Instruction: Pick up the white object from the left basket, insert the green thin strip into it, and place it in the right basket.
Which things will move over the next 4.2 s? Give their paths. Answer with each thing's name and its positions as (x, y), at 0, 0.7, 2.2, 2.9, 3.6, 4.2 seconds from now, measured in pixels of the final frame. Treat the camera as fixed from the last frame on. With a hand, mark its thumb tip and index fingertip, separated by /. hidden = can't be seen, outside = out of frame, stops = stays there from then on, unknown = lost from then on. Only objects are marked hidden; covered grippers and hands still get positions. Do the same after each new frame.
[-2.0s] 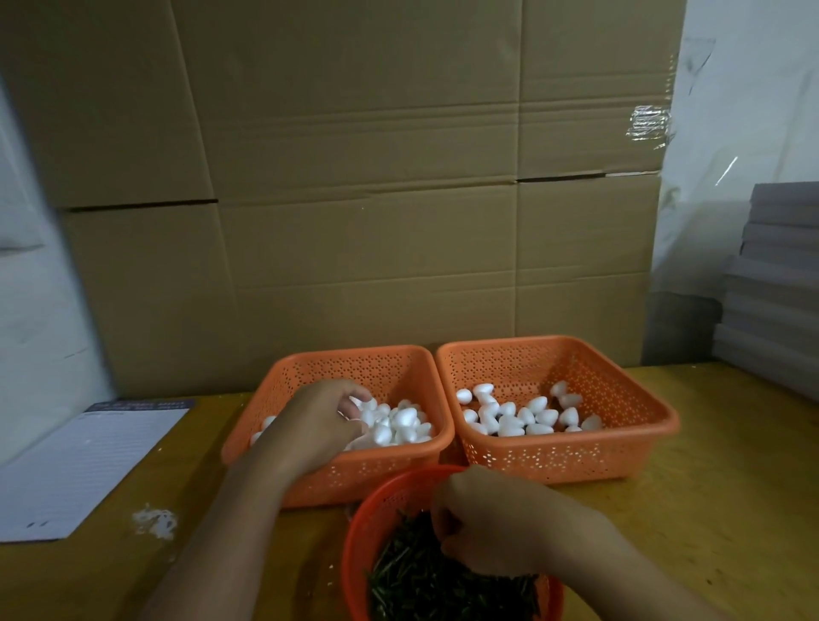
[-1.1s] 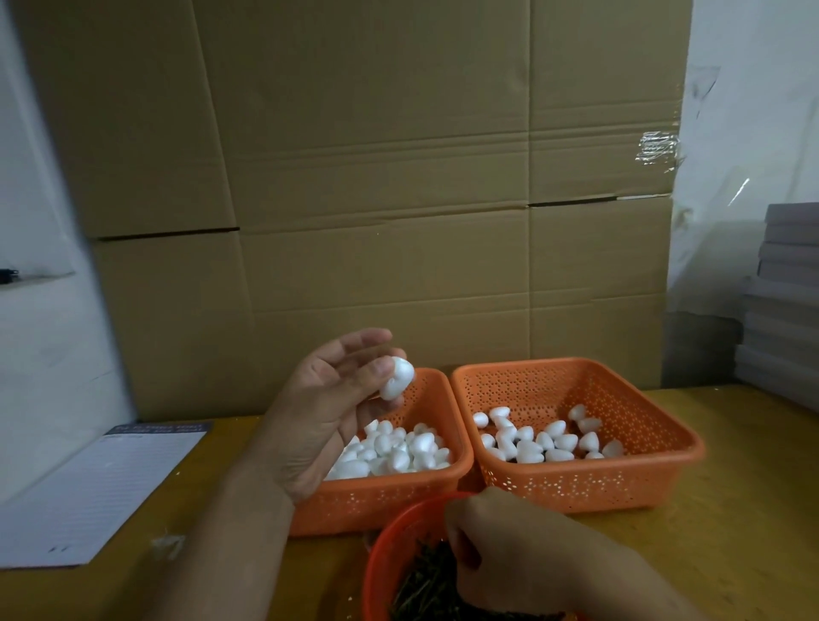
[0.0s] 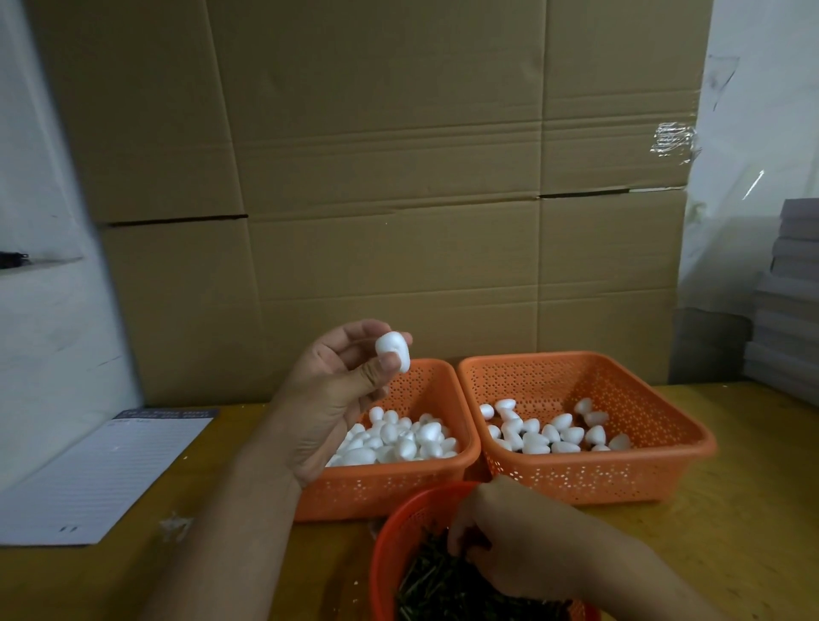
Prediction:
white foam egg: (393, 351) (384, 341) (396, 351) (449, 376) (464, 385) (466, 383)
left hand: (398, 360)/(396, 330) (387, 339)/(400, 323) (382, 345)/(397, 335) (442, 377)/(445, 361) (452, 385)/(460, 369) (457, 384)/(470, 367)
right hand: (475, 535)/(439, 544) (467, 522)/(439, 522) (496, 382)/(492, 396) (499, 389)/(484, 383) (494, 389)/(482, 387) (497, 386)/(479, 390)

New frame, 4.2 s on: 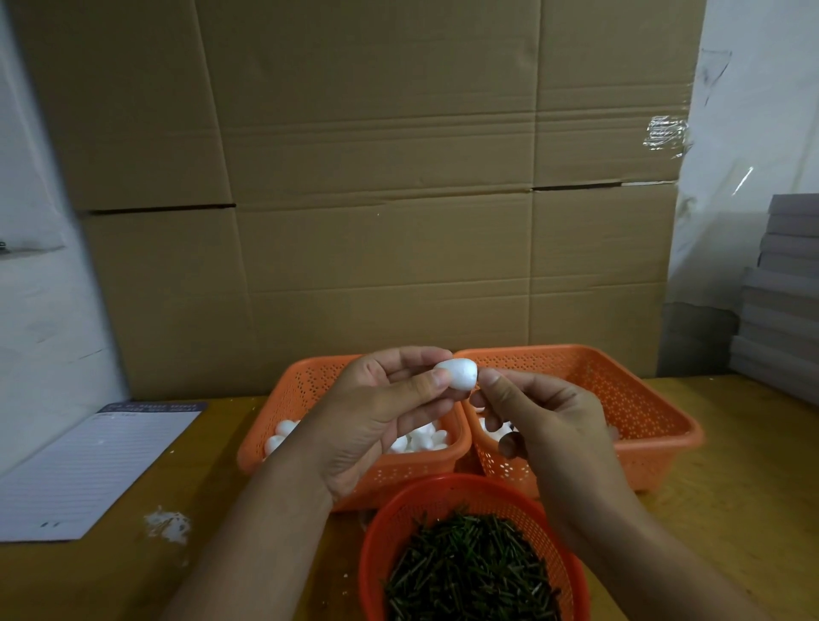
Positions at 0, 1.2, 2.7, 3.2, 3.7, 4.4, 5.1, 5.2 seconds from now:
white foam egg: (457, 374) (454, 368) (523, 373) hidden hidden hidden hidden hidden
left hand: (448, 375)/(461, 358) (454, 369)/(458, 353) (409, 395)/(405, 378) (426, 420)/(423, 448) (422, 422)/(411, 439) (458, 443)/(442, 451) (436, 401)/(444, 380) (439, 386)/(443, 364)
right hand: (488, 377)/(470, 381) (465, 395)/(457, 421) (539, 386)/(557, 418) (564, 392)/(589, 428) (475, 580)/(458, 545) (462, 578)/(443, 555) (472, 566)/(457, 571) (469, 558)/(456, 566)

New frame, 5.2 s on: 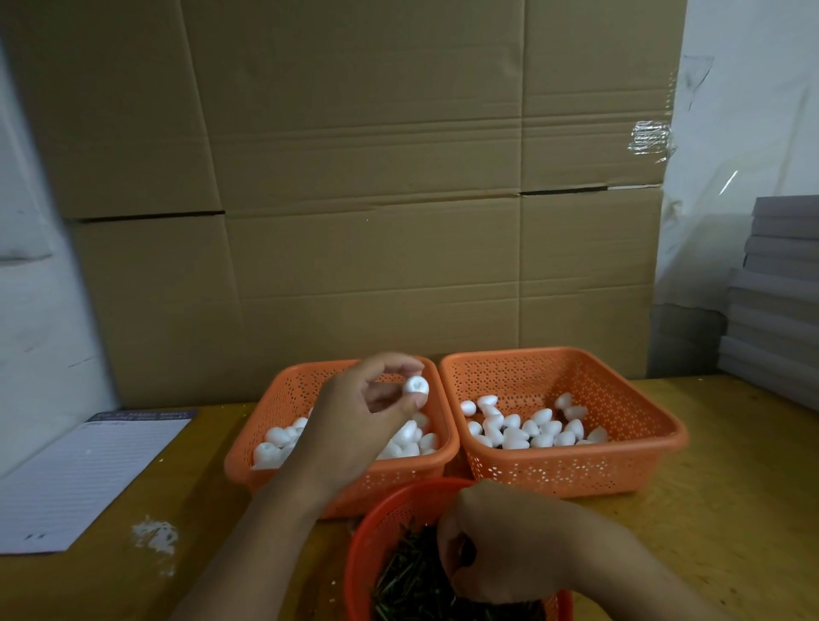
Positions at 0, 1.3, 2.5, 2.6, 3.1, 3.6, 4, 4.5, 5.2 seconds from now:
white foam egg: (416, 388) (394, 341) (389, 355) (390, 355) (400, 361) (416, 368) (429, 376) (432, 377) (451, 375)
thin green stem: hidden hidden (439, 416) (451, 393) (448, 393) (446, 387) (450, 391) (450, 395) hidden
left hand: (424, 391)/(428, 369) (401, 357)/(396, 322) (385, 348)/(402, 351) (385, 347)/(402, 350) (407, 369)/(408, 347) (420, 384)/(422, 351) (435, 395)/(434, 362) (438, 393)/(439, 365) (447, 383)/(462, 365)
right hand: (454, 563)/(442, 571) (434, 545)/(422, 549) (437, 444)/(418, 423) (452, 425)/(441, 400) (463, 406)/(444, 384) (460, 395)/(450, 407) (456, 395)/(451, 414) (452, 396)/(445, 420) (444, 403)/(428, 418)

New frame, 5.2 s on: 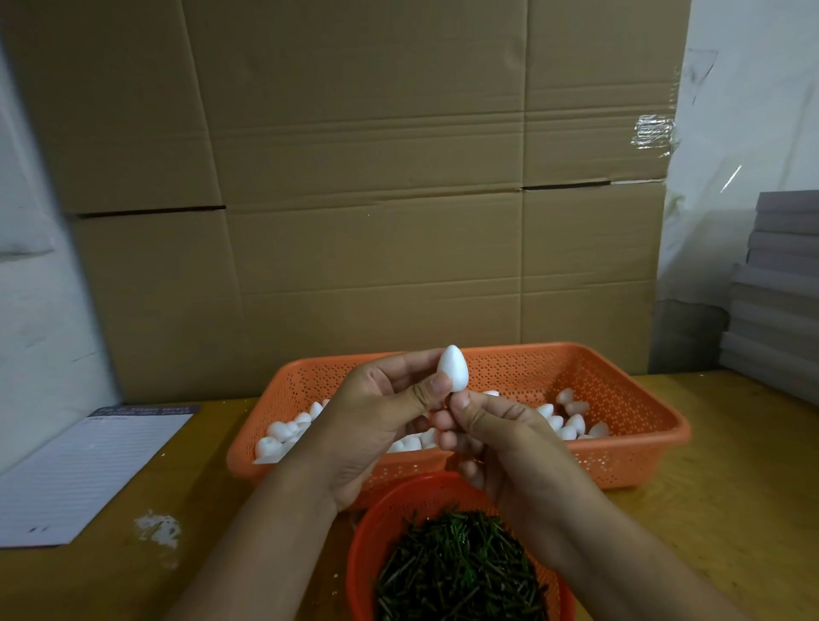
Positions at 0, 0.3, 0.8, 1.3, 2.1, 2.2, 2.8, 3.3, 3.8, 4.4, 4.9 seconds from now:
white foam egg: (453, 369) (452, 366) (453, 363) (446, 369) (453, 364) (455, 363) (453, 364) (463, 354) (568, 386) hidden hidden
left hand: (450, 377)/(464, 359) (447, 374)/(462, 356) (437, 354)/(438, 329) (448, 368)/(446, 343) (457, 373)/(458, 347) (457, 377)/(461, 348) (425, 351)/(431, 332) (410, 347)/(418, 325) (373, 422)/(370, 437) (379, 424)/(342, 464) (377, 421)/(384, 397)
right hand: (446, 397)/(430, 411) (447, 395)/(431, 408) (450, 397)/(440, 404) (446, 398)/(433, 415) (454, 393)/(442, 409) (456, 394)/(443, 410) (453, 393)/(437, 408) (465, 386)/(453, 400) (574, 395)/(586, 425) (558, 372)/(545, 363) (467, 510)/(455, 503)

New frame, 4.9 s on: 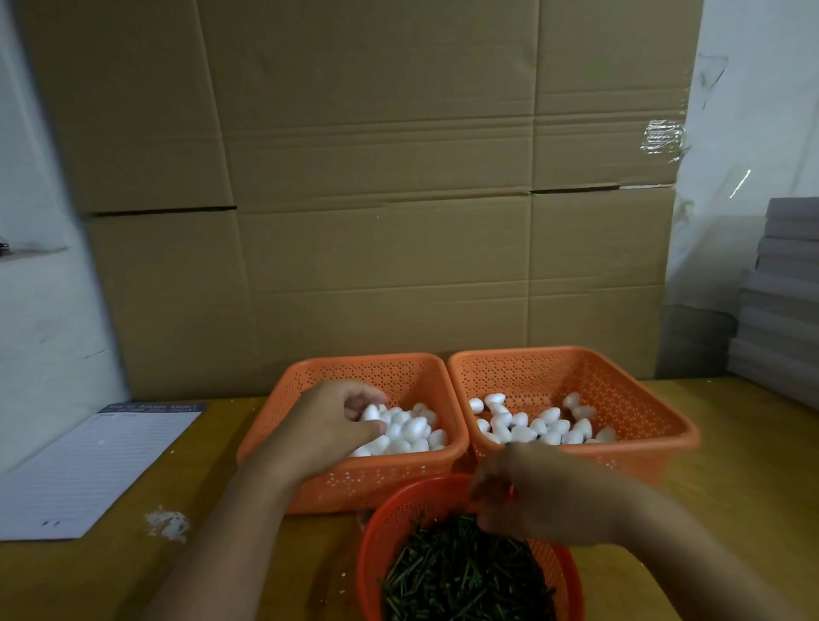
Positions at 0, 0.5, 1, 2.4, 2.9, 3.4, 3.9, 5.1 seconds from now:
white foam egg: (371, 415) (416, 379) (414, 359) (414, 357) (411, 355) (410, 352) (408, 352) (397, 346)
left hand: (385, 422)/(392, 398) (418, 400)/(434, 350) (419, 365)/(427, 327) (427, 379)/(433, 333) (426, 363)/(429, 334) (413, 350)/(419, 322) (415, 360)/(417, 328) (393, 341)/(407, 327)
right hand: (476, 511)/(463, 504) (463, 565)/(437, 528) (461, 564)/(435, 521) (464, 569)/(439, 527) (458, 569)/(443, 559) (456, 539)/(479, 553) (456, 533)/(483, 532) (453, 549)/(447, 555)

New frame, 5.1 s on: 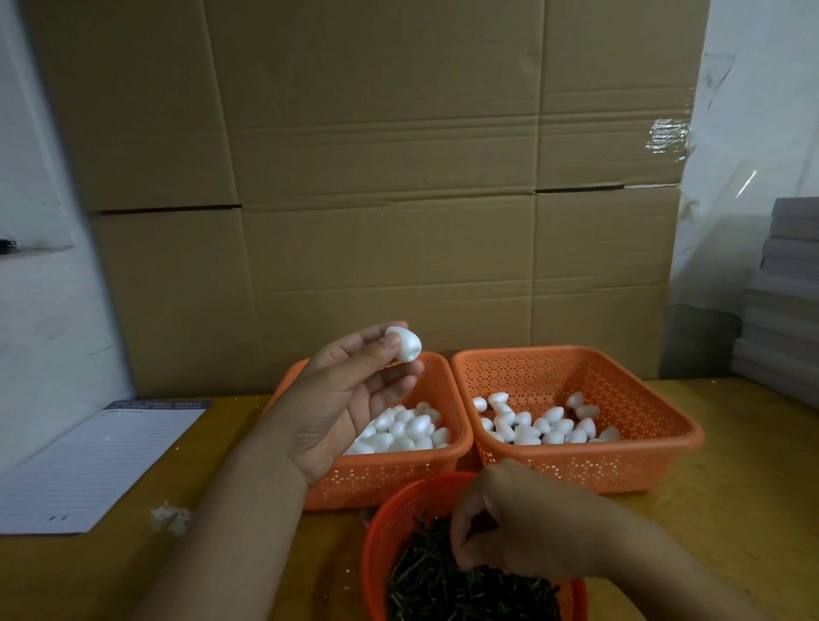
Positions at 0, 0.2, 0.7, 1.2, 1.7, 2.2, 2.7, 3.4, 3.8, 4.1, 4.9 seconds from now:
white foam egg: (403, 344) (402, 344) (401, 342) (401, 343) (404, 343) (430, 358) (443, 368) (451, 380) (447, 380) (461, 375) (461, 383)
thin green stem: hidden hidden hidden hidden (482, 364) (466, 378) (468, 384) (466, 398) hidden hidden hidden
left hand: (399, 340)/(412, 325) (404, 339)/(412, 326) (397, 338)/(410, 324) (395, 341)/(407, 326) (401, 334)/(406, 327) (430, 358)/(433, 336) (447, 369)/(447, 350) (454, 382)/(458, 362) (452, 381)/(455, 360) (460, 378)/(460, 357) (460, 386)/(477, 376)
right hand: (457, 547)/(451, 553) (466, 533)/(448, 536) (471, 549)/(468, 548) (467, 496)/(472, 503) (485, 375)/(478, 398) (476, 382)/(471, 415) (474, 383)/(472, 417) (468, 391)/(461, 423) (463, 391)/(455, 428) (452, 408)/(442, 425) (454, 412)/(446, 445)

